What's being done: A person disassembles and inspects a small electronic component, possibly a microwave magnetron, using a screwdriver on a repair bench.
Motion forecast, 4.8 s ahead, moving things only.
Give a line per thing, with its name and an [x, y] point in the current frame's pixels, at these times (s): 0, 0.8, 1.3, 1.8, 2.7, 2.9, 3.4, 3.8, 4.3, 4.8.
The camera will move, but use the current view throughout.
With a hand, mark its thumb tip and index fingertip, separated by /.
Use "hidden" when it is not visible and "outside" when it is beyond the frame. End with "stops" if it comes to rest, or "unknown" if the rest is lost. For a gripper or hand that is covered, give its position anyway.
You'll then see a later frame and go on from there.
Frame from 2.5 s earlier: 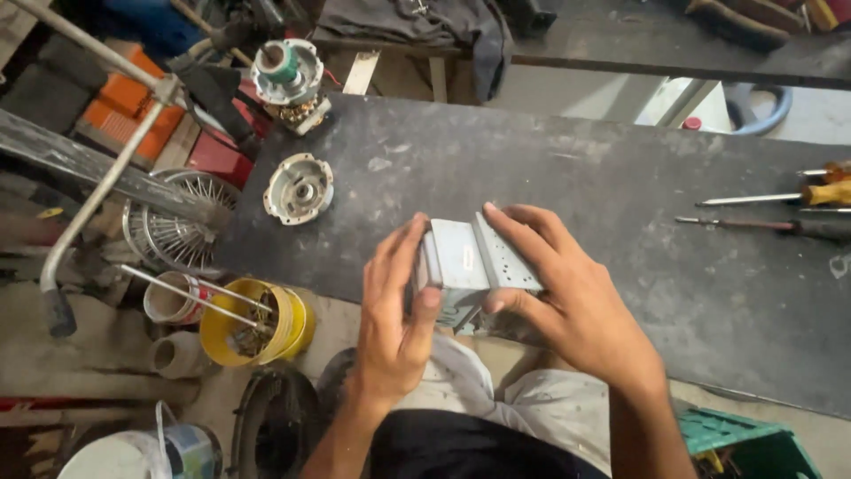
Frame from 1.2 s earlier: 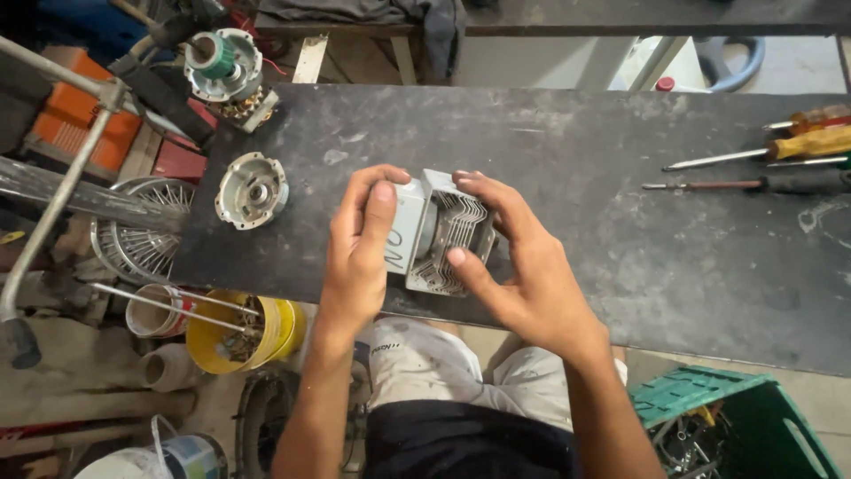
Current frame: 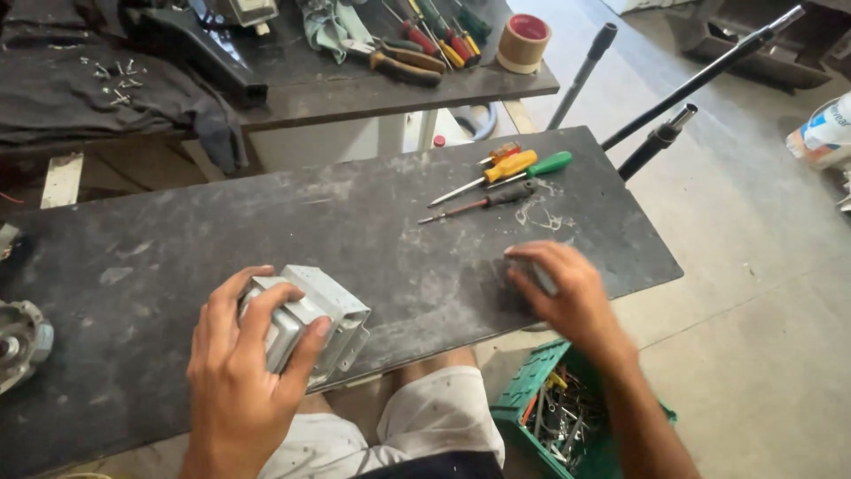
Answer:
gray metal magnetron: [308, 323] [292, 311] [309, 289] [293, 277] [317, 294] stops
green-handled flathead screwdriver: [532, 170] [568, 218] [464, 331] [435, 318] [430, 312] [392, 318] [386, 315] [388, 294] [414, 256] [393, 320]
left hand: [317, 325]/[296, 298] [293, 285]/[281, 266] [321, 233]/[307, 237] [290, 213]/[291, 230] [322, 242]/[306, 241] stops
right hand: [514, 275]/[509, 252] [569, 247]/[585, 224] [470, 354]/[455, 322] [438, 338]/[421, 309] [435, 335]/[415, 305] [413, 372]/[397, 322] [402, 374]/[391, 320] [403, 325]/[393, 300] [402, 281]/[394, 278] [415, 353]/[377, 303]

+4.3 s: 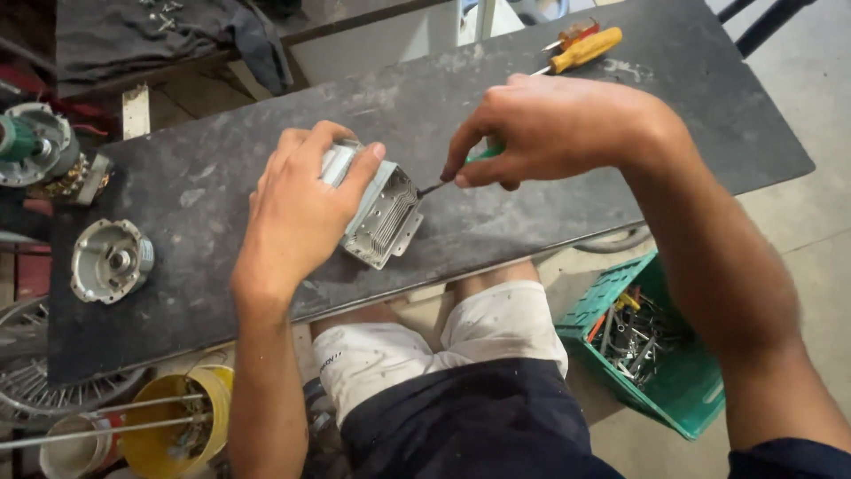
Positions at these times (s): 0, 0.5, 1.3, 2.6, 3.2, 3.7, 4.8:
gray metal magnetron: [375, 204] [376, 208] [325, 222] [403, 207] [399, 215] [397, 210] [399, 203]
green-handled flathead screwdriver: [472, 160] [451, 232] [503, 255] [470, 181] [458, 174] [451, 170] [445, 164]
left hand: [376, 151]/[357, 151] [372, 147]/[356, 148] [278, 177]/[293, 172] [342, 212]/[373, 173] [358, 239]/[375, 184] [349, 219]/[368, 179] [397, 207]/[386, 190]
right hand: [459, 185]/[451, 184] [475, 264]/[434, 213] [488, 270]/[495, 258] [453, 200]/[443, 167] [442, 195]/[440, 154] [440, 176]/[436, 166] [435, 175]/[424, 154]

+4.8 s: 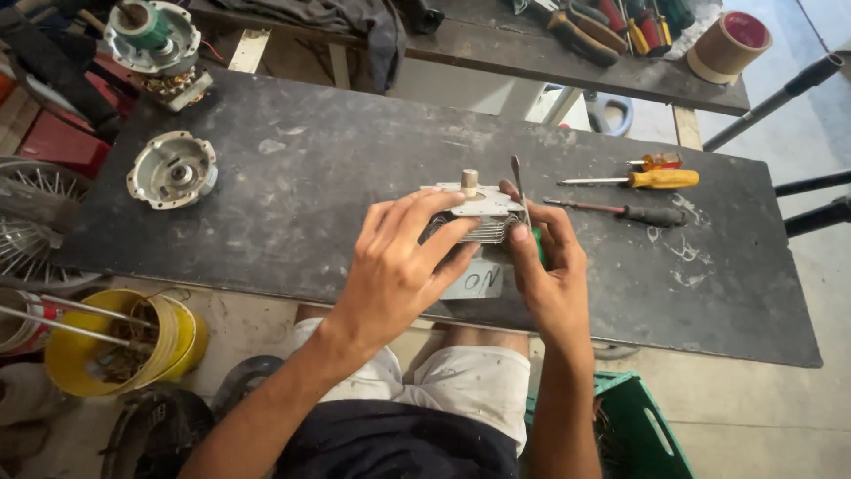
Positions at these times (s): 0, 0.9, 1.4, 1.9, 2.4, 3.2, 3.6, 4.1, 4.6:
gray metal magnetron: [475, 239] [480, 247] [483, 237] [482, 238] [492, 247] [431, 244] [443, 242] [459, 255] [418, 233]
green-handled flathead screwdriver: [529, 224] [553, 300] [534, 287] [519, 294] [524, 295] [498, 326] [499, 327] [537, 294] [502, 229]
left hand: [473, 243]/[474, 224] [476, 261]/[469, 243] [507, 264]/[492, 212] [505, 269]/[490, 217] [519, 253]/[496, 241] [370, 220]/[370, 227] [403, 232]/[399, 238] [498, 305]/[462, 300] [451, 277]/[375, 187]
right hand: [517, 229]/[512, 206] [557, 314]/[556, 298] [531, 306]/[533, 281] [515, 309]/[525, 284] [521, 309]/[532, 287] [487, 334]/[501, 312] [491, 333]/[502, 312] [508, 296]/[515, 276] [474, 233]/[473, 226]

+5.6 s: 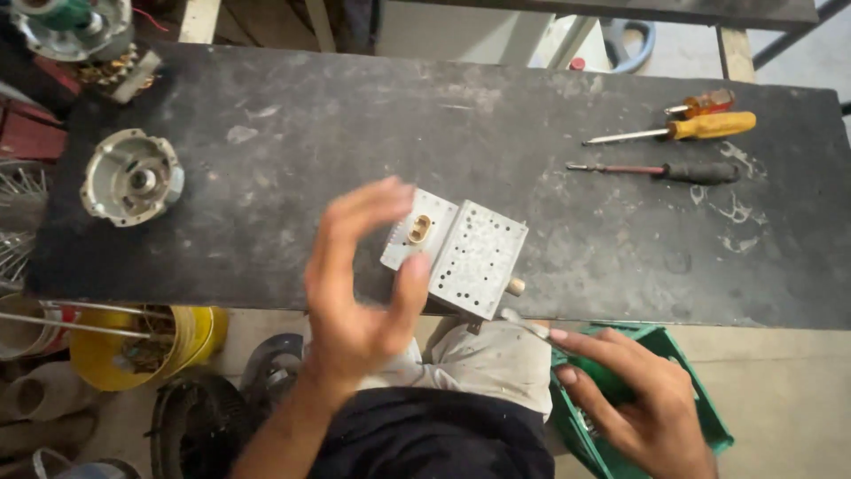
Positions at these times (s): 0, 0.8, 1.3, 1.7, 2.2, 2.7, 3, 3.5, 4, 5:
gray metal magnetron: [459, 253] [460, 255] [461, 255] [462, 258] [462, 257] [462, 257] [466, 258] [466, 257] [465, 259] [454, 272]
green-handled flathead screwdriver: [552, 337] [556, 331] [555, 336] [552, 336] [563, 328] [569, 310] [559, 315] [560, 317] [556, 312] [581, 349]
left hand: [417, 252]/[408, 208] [448, 201]/[465, 209] [439, 194]/[461, 211] [439, 193]/[461, 213] [438, 201]/[461, 213] [435, 205]/[461, 213] [440, 204]/[461, 215] [441, 203]/[462, 214] [434, 207]/[460, 213] [495, 318]/[424, 212]
right hand: [564, 372]/[557, 336] [610, 376]/[570, 328] [616, 376]/[567, 334] [618, 376]/[565, 333] [610, 373]/[563, 317] [615, 356]/[574, 304] [611, 371]/[563, 309] [600, 358]/[562, 313] [605, 364]/[562, 308] [568, 362]/[579, 338]

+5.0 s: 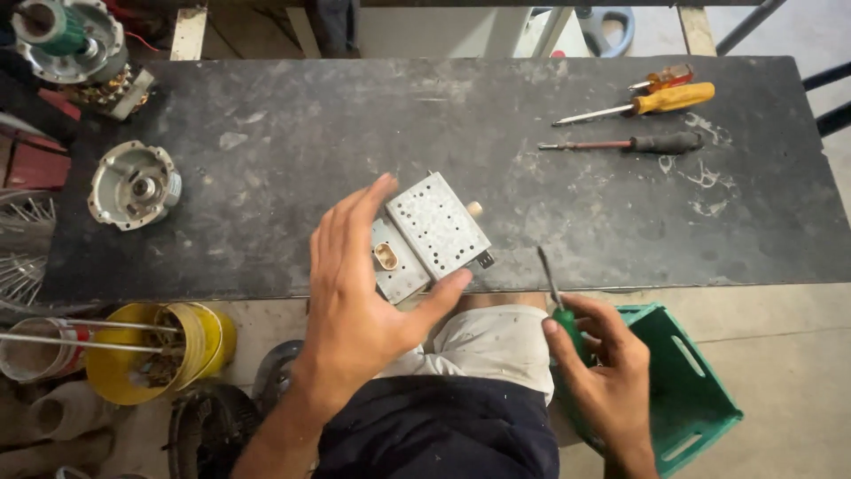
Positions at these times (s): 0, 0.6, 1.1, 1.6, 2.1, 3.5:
gray metal magnetron: [425, 237] [465, 211] [442, 217] [401, 230] [407, 228] [423, 190]
green-handled flathead screwdriver: [561, 313] [609, 271] [538, 233] [541, 239] [519, 248] [516, 253]
left hand: [466, 277]/[394, 184] [494, 262]/[445, 155] [454, 271]/[400, 166] [392, 291]/[337, 196] [442, 295]/[386, 204] [382, 175]/[406, 169]
right hand: [550, 325]/[560, 303] [565, 286]/[575, 262] [498, 259]/[508, 208] [514, 246]/[516, 221] [509, 256]/[511, 236] [512, 268]/[505, 244]

